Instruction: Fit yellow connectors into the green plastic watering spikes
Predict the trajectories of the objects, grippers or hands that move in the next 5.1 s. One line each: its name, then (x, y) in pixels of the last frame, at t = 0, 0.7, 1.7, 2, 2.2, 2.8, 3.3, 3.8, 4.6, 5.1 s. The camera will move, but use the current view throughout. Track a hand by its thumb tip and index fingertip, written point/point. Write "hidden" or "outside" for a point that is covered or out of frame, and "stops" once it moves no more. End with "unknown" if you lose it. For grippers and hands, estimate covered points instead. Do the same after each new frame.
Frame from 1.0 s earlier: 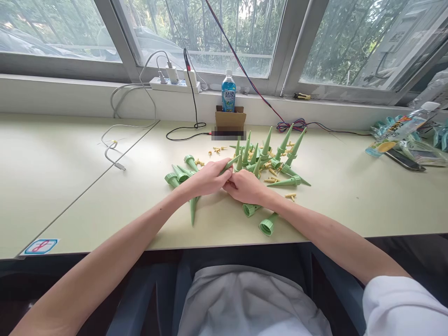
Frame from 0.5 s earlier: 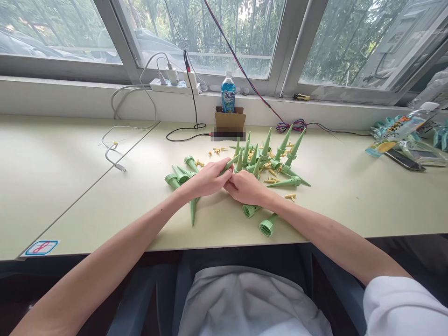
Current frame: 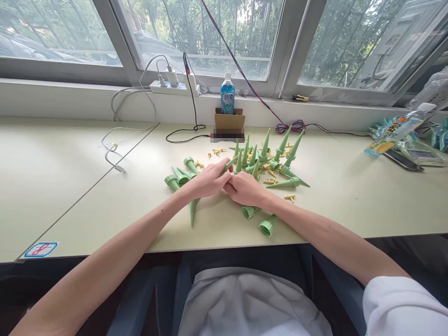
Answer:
green plastic watering spike: (227, 166) (226, 165) (229, 168) (228, 168) (228, 168) (227, 168) (225, 166) (220, 158) (222, 157) (225, 150)
left hand: (228, 172)/(230, 175) (233, 169)/(234, 171) (234, 171)/(231, 178) (234, 172)/(231, 178) (234, 171)/(229, 178) (234, 171)/(227, 178) (233, 166)/(222, 172) (231, 156)/(220, 168) (231, 163)/(225, 170) (229, 151)/(235, 159)
right hand: (223, 183)/(226, 190) (226, 179)/(228, 188) (224, 182)/(229, 190) (225, 182)/(229, 190) (225, 183)/(229, 190) (224, 183)/(230, 191) (224, 178)/(227, 190) (223, 173)/(230, 184) (226, 173)/(226, 184) (226, 167)/(232, 180)

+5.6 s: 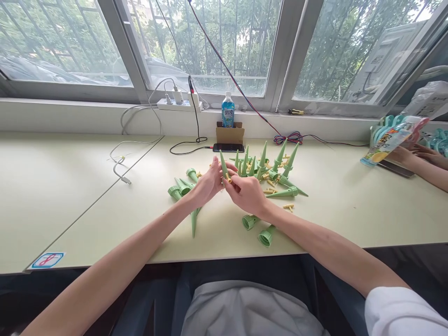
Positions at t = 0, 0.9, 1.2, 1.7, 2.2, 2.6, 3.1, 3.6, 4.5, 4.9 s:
green plastic watering spike: (225, 168) (224, 171) (227, 179) stops
left hand: (218, 154)/(237, 171) (231, 169)/(225, 182) (232, 183)/(223, 191) (233, 177)/(229, 185) (219, 163)/(219, 169) (220, 186)/(222, 188) (216, 189)/(220, 189) (215, 184)/(216, 187) (230, 178)/(228, 180) (230, 179)/(228, 182)
right hand: (225, 181)/(234, 193) (233, 176)/(239, 188) (234, 177)/(240, 188) (235, 175)/(241, 186) (236, 172)/(245, 185) (235, 173)/(242, 186) (234, 174)/(241, 187) (233, 175)/(242, 188) (233, 174)/(231, 180) (233, 174)/(229, 181)

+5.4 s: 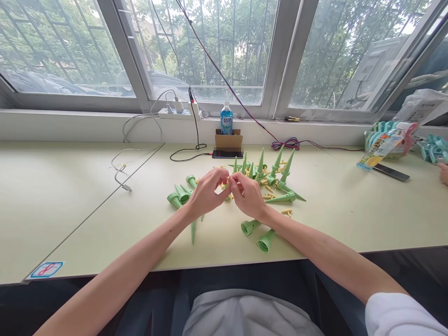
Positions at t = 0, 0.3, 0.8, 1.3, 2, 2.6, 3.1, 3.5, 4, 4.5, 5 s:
left hand: (229, 185)/(228, 182) (230, 185)/(231, 181) (230, 184)/(226, 182) (230, 183)/(228, 178) (230, 189)/(234, 183) (226, 193)/(233, 187) (226, 194)/(230, 192) stops
right hand: (231, 181)/(228, 186) (231, 181)/(228, 186) (230, 181)/(228, 186) (231, 179)/(230, 185) (230, 181)/(229, 185) (227, 186)/(228, 190) (226, 189)/(226, 192) stops

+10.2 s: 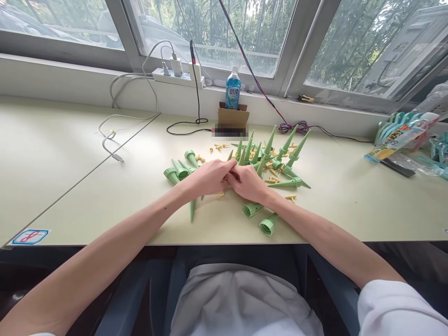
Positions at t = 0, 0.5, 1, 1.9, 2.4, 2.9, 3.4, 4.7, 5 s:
green plastic watering spike: (230, 157) (230, 157) (230, 157) (225, 159) (219, 150) (221, 151) stops
small yellow connector: (220, 195) (220, 195) (220, 195) (226, 169) (228, 158) (232, 157) (231, 161) stops
left hand: (222, 179)/(230, 177) (231, 158)/(227, 154) (229, 162)/(226, 162) (230, 165)/(217, 171) (224, 150)/(217, 160) (224, 151)/(218, 159) (227, 153)/(220, 161) stops
right hand: (229, 173)/(229, 183) (237, 157)/(235, 162) (237, 160)/(234, 164) (222, 186)/(227, 190) (230, 163)/(231, 168) (232, 162)/(233, 169) (229, 164)/(231, 168) (229, 166)/(237, 174) (229, 164)/(236, 178)

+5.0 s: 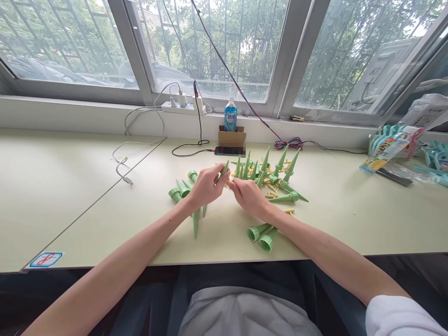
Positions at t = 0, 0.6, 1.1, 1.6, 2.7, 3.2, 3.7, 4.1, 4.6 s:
right hand: (229, 182)/(236, 194) (232, 180)/(233, 189) (228, 185)/(231, 188) (228, 186)/(230, 190) (231, 183)/(233, 191) (231, 182)/(233, 190) (230, 182)/(232, 189) (229, 185)/(231, 185) (229, 185)/(231, 189)

